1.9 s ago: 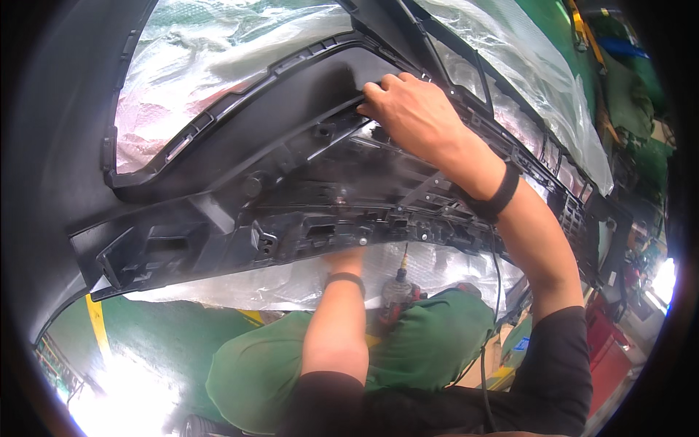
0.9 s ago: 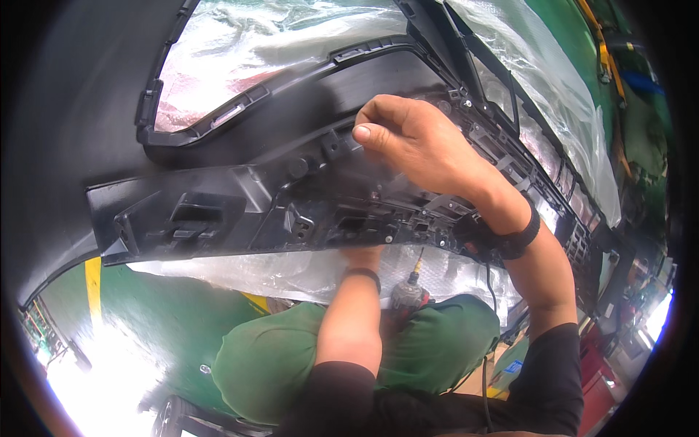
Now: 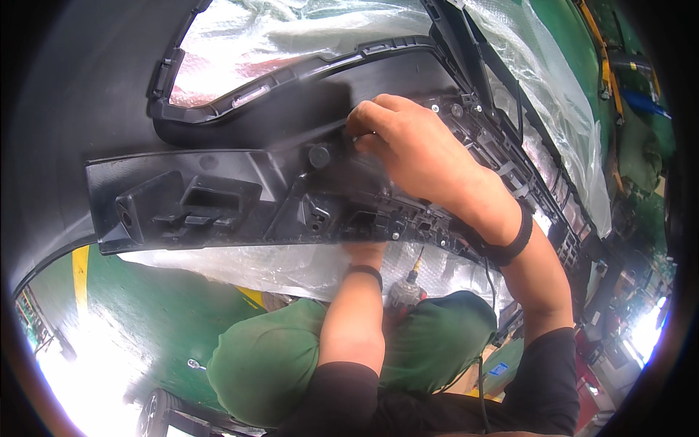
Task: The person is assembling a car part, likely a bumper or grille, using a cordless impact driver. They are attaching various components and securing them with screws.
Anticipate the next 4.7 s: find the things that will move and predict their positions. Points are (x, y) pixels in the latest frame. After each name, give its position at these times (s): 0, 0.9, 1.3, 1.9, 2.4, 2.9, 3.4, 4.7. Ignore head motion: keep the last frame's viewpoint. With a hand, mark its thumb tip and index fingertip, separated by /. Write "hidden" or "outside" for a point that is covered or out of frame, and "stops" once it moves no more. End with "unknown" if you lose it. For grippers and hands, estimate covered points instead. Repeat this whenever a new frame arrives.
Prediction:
black car bumper with grille: (382, 186) (382, 184) (385, 184) (385, 185) (398, 155) (398, 145) (401, 146) (404, 154)
right hand: (368, 142)/(361, 133) (369, 150)/(351, 130) (361, 147)/(365, 135) (354, 145)/(361, 136) (363, 219)/(369, 208) (348, 236)/(323, 224) (330, 229)/(330, 224) (319, 225)/(312, 220)

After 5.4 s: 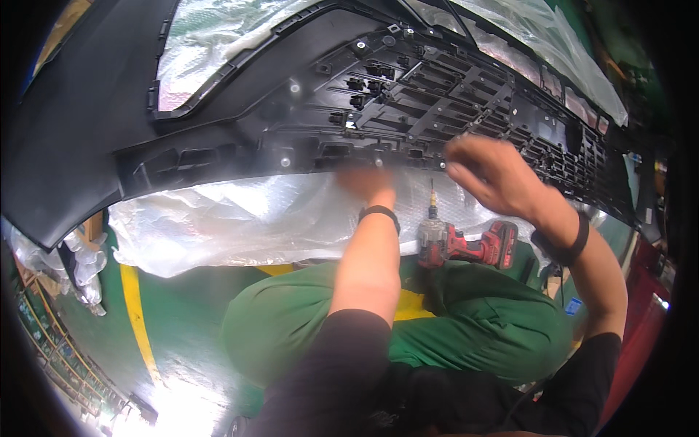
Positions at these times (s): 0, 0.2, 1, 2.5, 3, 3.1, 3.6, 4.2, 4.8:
black car bumper with grille: (393, 104) (394, 95) (441, 99) (362, 91) (362, 91) (362, 91) (385, 72) (380, 86) (372, 80)
left hand: (376, 151)/(348, 150) (374, 146)/(347, 142) (314, 136)/(302, 137) (449, 198)/(424, 182) (335, 197)/(310, 223) (300, 200)/(283, 227) (216, 139)/(193, 137) (192, 140)/(188, 136) (203, 144)/(197, 145)
right hand: (450, 175)/(450, 160) (476, 236)/(476, 224) (547, 300)/(543, 300) (597, 209)/(596, 204) (184, 50)/(199, 23) (139, 137)/(143, 110) (148, 134)/(155, 128) (145, 145)/(152, 135) (179, 162)/(171, 150)

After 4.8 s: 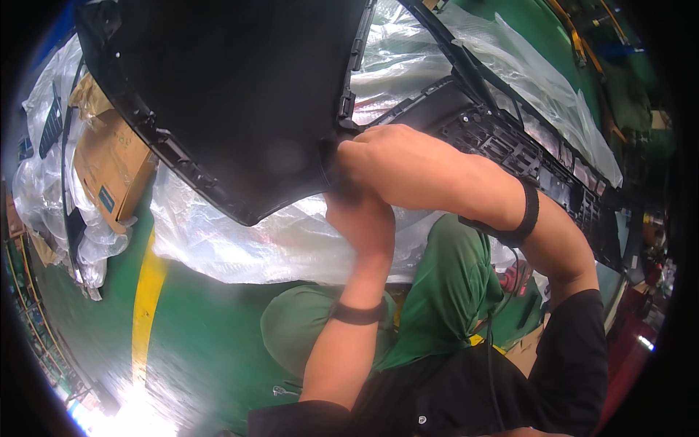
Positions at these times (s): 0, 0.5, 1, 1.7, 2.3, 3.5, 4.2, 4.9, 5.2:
black car bumper with grille: (431, 137) (434, 130) (434, 123) (435, 119) (432, 116) (433, 110) (436, 113) (438, 123) (427, 155)
left hand: (369, 168)/(350, 165) (376, 167)/(353, 160) (375, 163)/(347, 159) (373, 163)/(345, 159) (372, 161)/(344, 161) (376, 159)/(346, 159) (371, 159)/(339, 155) (371, 163)/(339, 160) (363, 155)/(344, 154)
right hand: (368, 178)/(360, 165) (364, 179)/(359, 166) (368, 179)/(361, 165) (366, 179)/(359, 167) (362, 179)/(353, 165) (357, 174)/(345, 160) (349, 175)/(339, 167) (340, 166)/(350, 163) (457, 84)/(452, 106)

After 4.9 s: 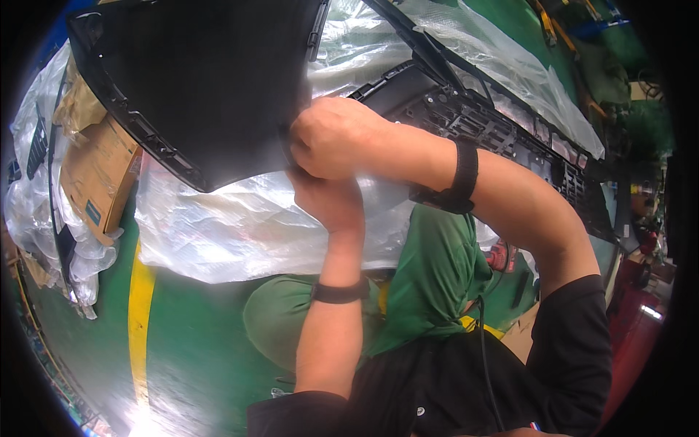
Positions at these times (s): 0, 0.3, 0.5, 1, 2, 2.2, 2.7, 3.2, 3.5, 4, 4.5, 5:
red and black cordless impact driver: (500, 257) (500, 257) (500, 257) (471, 255) (560, 200) (540, 182) (487, 64) (404, 99) (364, 98) (357, 100) (358, 106) (252, 68)
black car bumper with grille: (410, 111) (417, 139) (447, 139) (436, 142) (424, 121) (421, 107) (386, 121) (378, 132) (377, 127) (375, 127) (379, 130) (406, 132)
left hand: (336, 145)/(305, 146) (328, 138)/(310, 141) (309, 134)/(301, 138) (281, 117)/(281, 123) (337, 122)/(302, 119) (350, 116)/(321, 118) (336, 129)/(298, 130) (339, 134)/(304, 133) (344, 143)/(311, 134) (342, 138)/(313, 138) (343, 136)/(313, 136) (337, 135)/(307, 134)
right hand: (303, 149)/(314, 147) (404, 56)/(406, 80) (524, 120)/(517, 130) (461, 258)/(464, 240) (538, 214)/(541, 161) (526, 226)/(507, 129) (517, 156)/(483, 95) (474, 158)/(440, 114) (460, 150)/(425, 105) (463, 147)/(428, 99) (464, 148)/(431, 107) (403, 73)/(413, 59)

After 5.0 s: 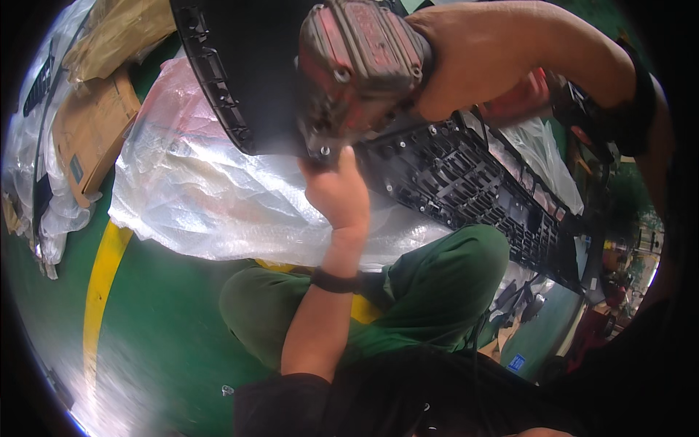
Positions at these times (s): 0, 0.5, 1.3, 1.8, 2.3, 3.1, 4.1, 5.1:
red and black cordless impact driver: (371, 74) (334, 82) (447, 105) (488, 209) (463, 240) (461, 238) (467, 216) (458, 181)
black car bumper with grille: (410, 158) (410, 159) (416, 166) (438, 162) (431, 162) (430, 164) (431, 167) (422, 165)
left hand: (345, 148)/(316, 140) (344, 145)/(309, 138) (348, 145)/(324, 139) (393, 189)/(392, 177) (373, 186)/(374, 184) (377, 193)/(379, 188) (388, 204)/(378, 186) (387, 191)/(380, 188)
right hand: (437, 109)/(445, 98) (404, 107)/(416, 87) (473, 139)/(451, 105) (473, 235)/(472, 216) (455, 259)/(454, 243) (456, 255)/(455, 240) (470, 238)/(461, 206) (469, 202)/(462, 183)

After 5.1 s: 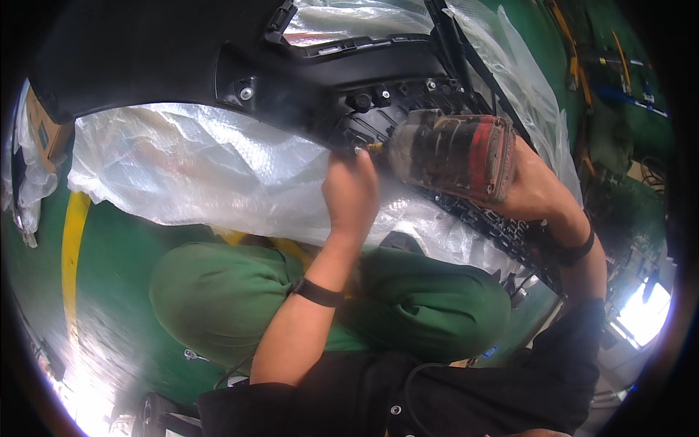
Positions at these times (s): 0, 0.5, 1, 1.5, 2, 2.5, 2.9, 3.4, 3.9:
red and black cordless impact driver: (453, 156) (451, 156) (446, 114) (398, 139) (467, 92) (471, 97) (470, 95) (470, 89) (451, 74)
black car bumper with grille: (410, 126) (412, 125) (438, 137) (406, 144) (418, 142) (419, 142) (418, 142) stops
right hand: (465, 189)/(459, 159) (467, 187)/(464, 164) (464, 145)/(468, 123) (444, 156)/(451, 130) (488, 140)/(475, 115) (488, 134)/(477, 112) (489, 133)/(478, 114) (489, 132)/(479, 112) (482, 104)/(473, 87)

